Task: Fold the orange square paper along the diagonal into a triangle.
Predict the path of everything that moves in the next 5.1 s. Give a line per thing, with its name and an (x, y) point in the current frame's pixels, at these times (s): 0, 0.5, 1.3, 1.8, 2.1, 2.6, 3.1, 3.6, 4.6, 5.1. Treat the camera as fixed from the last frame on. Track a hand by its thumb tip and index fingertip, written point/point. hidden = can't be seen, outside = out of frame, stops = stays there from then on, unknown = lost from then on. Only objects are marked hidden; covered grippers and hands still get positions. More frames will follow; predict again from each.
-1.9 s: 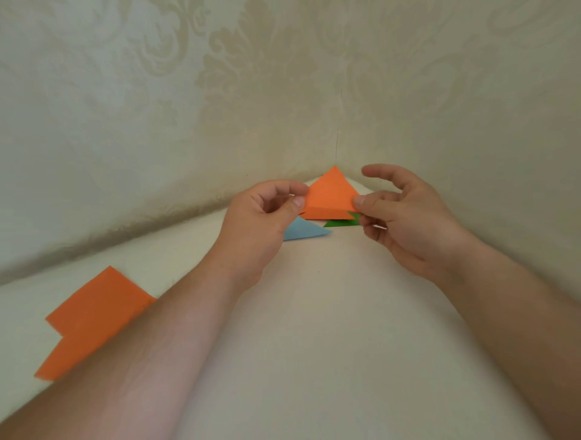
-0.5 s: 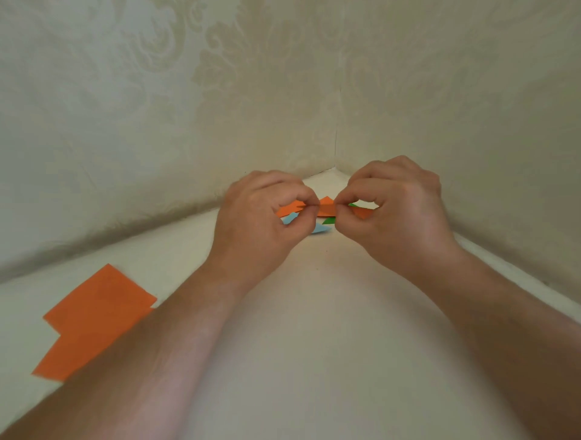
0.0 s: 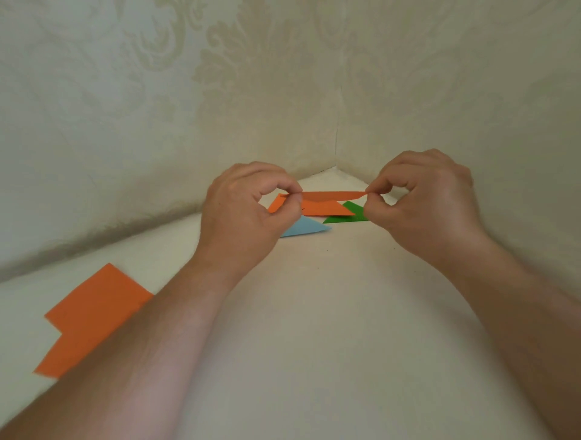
orange paper folded into a triangle: (325, 196) (328, 206) (336, 210) (328, 222) (326, 208) (329, 208) (372, 165) (364, 227) (328, 222) (341, 220)
left hand: (293, 194)/(298, 194) (316, 210)/(322, 207) (308, 198)/(318, 187) (318, 203)/(323, 207) (322, 204)/(324, 203) (306, 202)/(310, 206) (283, 186)/(286, 189) (343, 215)/(347, 206) (329, 208)/(333, 211) (304, 206)/(314, 206)
right hand: (375, 191)/(372, 197) (333, 205)/(327, 206) (337, 199)/(337, 202) (334, 198)/(333, 192) (342, 200)/(337, 204) (351, 185)/(346, 193) (423, 140)/(418, 136) (345, 210)/(343, 202) (338, 208)/(338, 218) (363, 210)/(359, 218)

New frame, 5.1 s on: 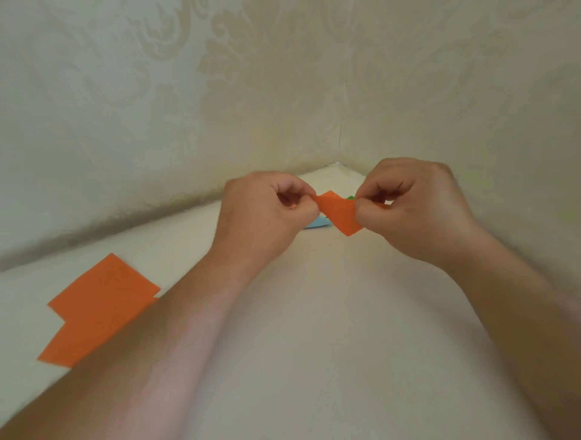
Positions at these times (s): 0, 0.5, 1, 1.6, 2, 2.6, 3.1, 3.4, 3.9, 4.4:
orange paper folded into a triangle: (345, 214) (351, 223) (341, 207) (352, 208) (380, 177) (334, 215) (337, 219) stops
orange paper sheet: (102, 285) (102, 285) (102, 285) (102, 285) (102, 285) (102, 285) (102, 285) (102, 285) (122, 296) (132, 306)
left hand: (308, 200)/(318, 199) (340, 220)/(352, 205) (336, 219)/(332, 209) (324, 219)/(330, 216) (267, 172)/(271, 174) (314, 218)/(311, 210) (310, 219)/(322, 220) (271, 207)/(280, 207) (107, 355)/(117, 277) (118, 352)/(94, 227)
right hand: (367, 204)/(363, 212) (356, 217)/(359, 220) (344, 195)/(346, 206) (360, 188)/(363, 206) (396, 160)/(395, 180) (349, 218)/(350, 205) (359, 214)/(351, 219) (372, 205)/(360, 208) (135, 319)/(178, 278) (124, 332)/(130, 303)

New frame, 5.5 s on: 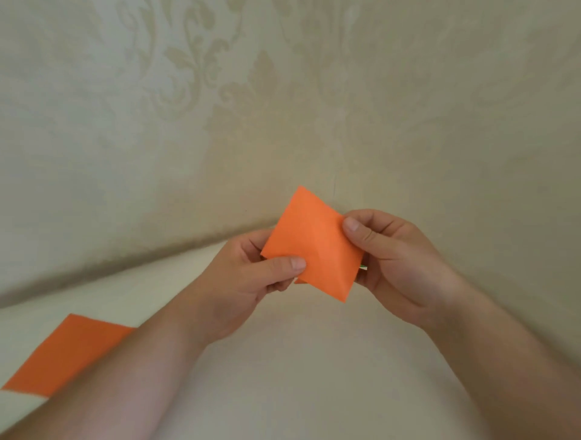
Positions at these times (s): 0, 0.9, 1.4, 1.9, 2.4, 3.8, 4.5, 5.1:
orange paper sheet: (314, 243) (314, 228) (315, 230) (314, 255) (310, 236) (302, 261) (307, 271) (309, 281)
left hand: (302, 268)/(296, 264) (283, 235)/(286, 243) (281, 231)/(279, 248) (282, 232)/(277, 255) (278, 219)/(293, 231) (303, 269)/(306, 250) (306, 268)/(309, 254) (301, 274)/(319, 254)
right hand: (345, 226)/(341, 231) (345, 238)/(339, 236) (343, 234)/(343, 239) (332, 248)/(333, 253) (341, 245)/(359, 231) (319, 286)/(315, 278) (320, 293)/(340, 290) (313, 282)/(333, 286)

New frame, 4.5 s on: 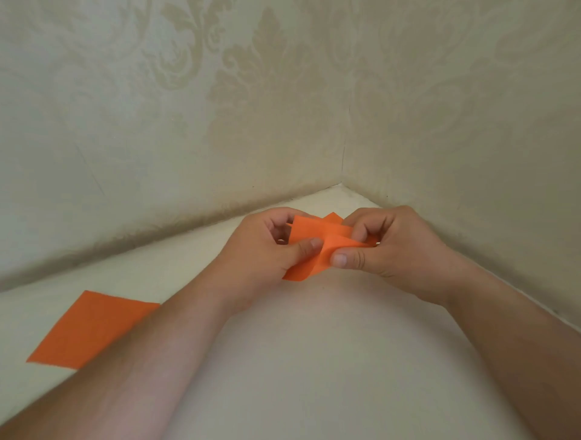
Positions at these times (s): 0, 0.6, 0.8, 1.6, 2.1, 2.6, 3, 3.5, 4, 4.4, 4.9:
orange paper sheet: (320, 245) (322, 254) (322, 256) (323, 246) (321, 247) (321, 244) (323, 243) (328, 235) (321, 228) (325, 225) (310, 215)
left hand: (320, 241)/(321, 226) (315, 246)/(334, 226) (322, 235)/(326, 228) (310, 230)/(316, 221) (306, 230)/(317, 222) (307, 230)/(312, 222) (309, 232)/(312, 221) (309, 226)/(310, 217) (304, 218)/(302, 207) (308, 218)/(306, 207) (290, 205)/(288, 195)
right hand: (335, 263)/(355, 262) (328, 253)/(348, 257) (327, 252)/(350, 257) (344, 236)/(353, 224) (348, 225)/(353, 220) (351, 225)/(356, 217) (364, 213)/(363, 205) (336, 226)/(330, 221) (332, 231)/(340, 242) (327, 226)/(323, 236) (331, 218)/(329, 234)

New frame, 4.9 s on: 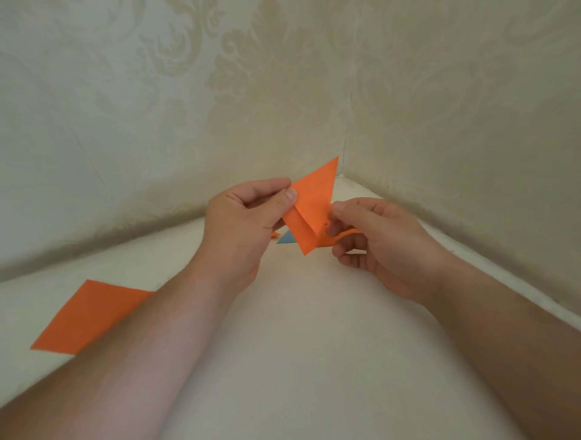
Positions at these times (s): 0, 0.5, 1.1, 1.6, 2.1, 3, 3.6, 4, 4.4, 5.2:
orange paper sheet: (311, 204) (323, 208) (323, 215) (335, 223) (328, 221) (318, 201) (310, 216) (307, 215) (307, 213) (319, 190)
left hand: (291, 194)/(289, 184) (302, 200)/(298, 191) (305, 204)/(303, 194) (317, 212)/(317, 202) (311, 213)/(312, 204) (299, 195)/(309, 188) (293, 192)/(293, 175) (292, 192)/(292, 179) (292, 190)/(289, 174) (331, 223)/(324, 200)
right hand: (332, 207)/(330, 223) (325, 223)/(329, 248) (329, 211)/(335, 227) (346, 205)/(362, 215) (360, 191)/(369, 204) (363, 190)/(351, 187) (353, 207)/(354, 201) (351, 215)/(354, 203) (353, 210)/(358, 201) (341, 210)/(344, 209)

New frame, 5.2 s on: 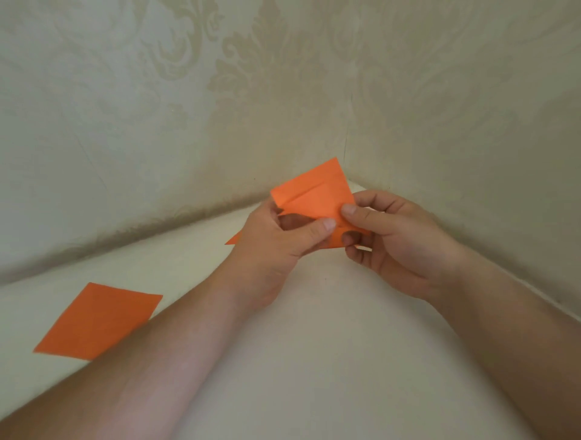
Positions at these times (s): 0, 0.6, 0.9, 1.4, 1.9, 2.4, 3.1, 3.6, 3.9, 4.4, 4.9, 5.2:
orange paper sheet: (320, 192) (321, 195) (325, 194) (345, 210) (344, 212) (345, 179) (349, 185) (345, 198) (335, 206) (352, 243) (351, 235) (352, 231)
left hand: (332, 225)/(325, 202) (316, 220)/(309, 204) (297, 202)/(308, 207) (312, 209)/(313, 205) (303, 209)/(307, 204) (312, 212)/(314, 202) (312, 206)/(306, 203) (306, 209)/(319, 199) (313, 209)/(317, 203) (323, 220)/(330, 218) (315, 210)/(320, 210) (315, 207)/(322, 210)
right hand: (342, 212)/(345, 211) (341, 228)/(340, 213) (344, 227)/(344, 210) (350, 203)/(352, 196) (356, 204)/(351, 195) (350, 203)/(353, 193) (347, 203)/(364, 209) (354, 208)/(358, 198) (353, 204)/(352, 206) (338, 219)/(335, 221) (342, 221)/(343, 220) (344, 215)/(346, 211)

